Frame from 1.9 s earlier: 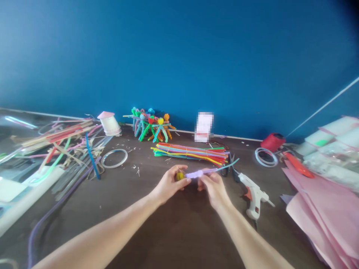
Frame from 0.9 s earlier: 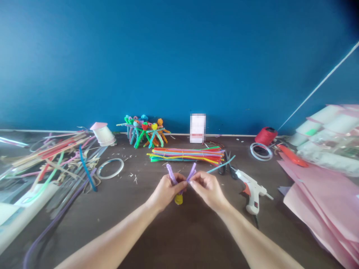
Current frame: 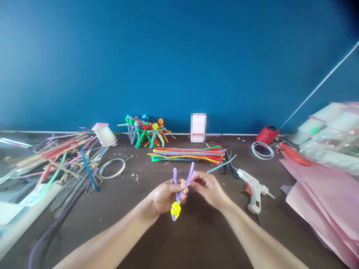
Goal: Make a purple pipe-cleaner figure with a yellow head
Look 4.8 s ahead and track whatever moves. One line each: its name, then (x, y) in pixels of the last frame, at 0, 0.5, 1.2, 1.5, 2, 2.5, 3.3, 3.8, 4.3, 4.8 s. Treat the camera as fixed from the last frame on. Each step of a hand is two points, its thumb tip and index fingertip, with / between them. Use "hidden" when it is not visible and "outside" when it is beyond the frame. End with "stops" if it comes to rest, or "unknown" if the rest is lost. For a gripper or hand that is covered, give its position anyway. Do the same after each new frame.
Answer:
purple pipe-cleaner figure with yellow head: (179, 194) (180, 190) (181, 192) (182, 182) (183, 183) (178, 192) stops
right hand: (189, 184)/(191, 186) (191, 183)/(190, 186) (192, 184)/(189, 186) (194, 178)/(193, 185) (190, 186)/(192, 188) (192, 183)/(191, 184) (190, 185)/(187, 185) (192, 180)/(190, 175) (189, 185)/(187, 186) (190, 183)/(189, 182)

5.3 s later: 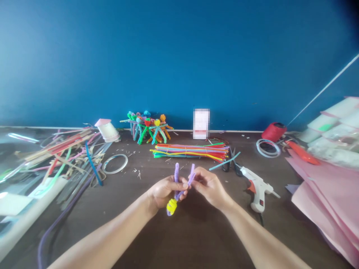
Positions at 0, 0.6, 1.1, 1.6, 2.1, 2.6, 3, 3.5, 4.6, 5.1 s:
purple pipe-cleaner figure with yellow head: (177, 193) (180, 182) (179, 184) (179, 189) (182, 182) (177, 184) (177, 188) (181, 179) stops
left hand: (188, 187)/(187, 188) (188, 179)/(189, 181) (190, 181)/(190, 184) (193, 183)/(190, 187) (186, 180)/(191, 181) (190, 179)/(187, 182) (189, 180)/(186, 183) (188, 180)/(189, 183) (187, 181)/(190, 183) (187, 178)/(189, 181)
right hand: (191, 182)/(192, 182) (192, 179)/(190, 173) (194, 179)/(191, 180) (193, 181)/(192, 184) (190, 180)/(194, 188) (191, 178)/(192, 180) (193, 179)/(192, 180) (192, 179)/(191, 182) (196, 175)/(194, 177) (190, 181)/(194, 183)

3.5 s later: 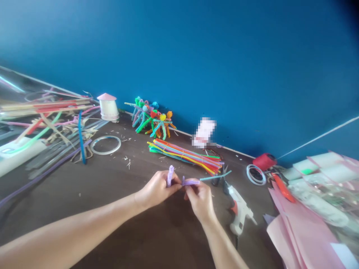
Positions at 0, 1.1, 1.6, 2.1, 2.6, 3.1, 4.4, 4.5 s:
purple pipe-cleaner figure with yellow head: (173, 182) (175, 185) (174, 182) (168, 182) (173, 179) (175, 182) (166, 193) (166, 193)

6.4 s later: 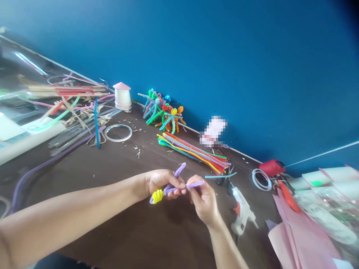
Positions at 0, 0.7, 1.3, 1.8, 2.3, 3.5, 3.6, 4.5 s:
purple pipe-cleaner figure with yellow head: (171, 189) (181, 177) (178, 180) (175, 189) (174, 183) (177, 192) (177, 192) (177, 188)
left hand: (184, 187)/(184, 192) (188, 178)/(187, 182) (192, 184)/(189, 186) (193, 185)/(189, 187) (188, 177)/(188, 176) (194, 184)/(189, 183) stops
right hand: (190, 188)/(187, 190) (193, 179)/(191, 181) (193, 181)/(193, 182) (192, 182)/(192, 185) (206, 179)/(203, 170) (199, 176)/(195, 177) (198, 176)/(195, 177) (197, 176)/(193, 179)

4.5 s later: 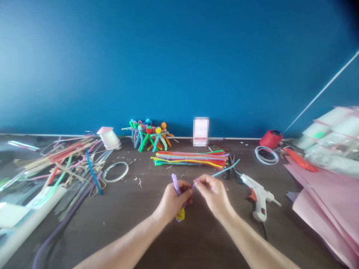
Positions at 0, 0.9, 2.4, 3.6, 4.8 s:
purple pipe-cleaner figure with yellow head: (182, 201) (181, 201) (186, 167) (171, 184) (177, 188)
long purple pipe cleaner: hidden hidden hidden (206, 187) (195, 172)
left hand: (195, 189)/(192, 189) (193, 189)/(191, 191) (196, 160)/(193, 159) (178, 168)/(178, 170) (182, 173)/(182, 175)
right hand: (195, 182)/(194, 186) (193, 182)/(191, 188) (224, 155)/(220, 156) (231, 196)/(229, 198) (197, 174)/(192, 172)

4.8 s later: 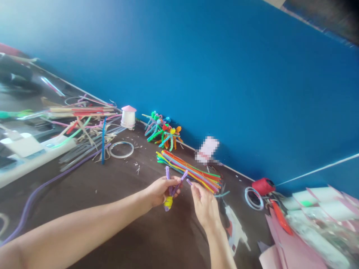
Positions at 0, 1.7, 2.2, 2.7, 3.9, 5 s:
purple pipe-cleaner figure with yellow head: (171, 191) (164, 186) (164, 185) (166, 189) (165, 189) (167, 198)
long purple pipe cleaner: (192, 185) (202, 200) (198, 205) (194, 190) (198, 204) (187, 194)
white hot glue gun: (236, 230) hidden hidden hidden (240, 224) (238, 230)
left hand: (181, 181)/(180, 182) (172, 174)/(172, 174) (172, 173)/(172, 172) (174, 177)/(172, 176) (175, 179)/(174, 178) (181, 189)/(179, 189)

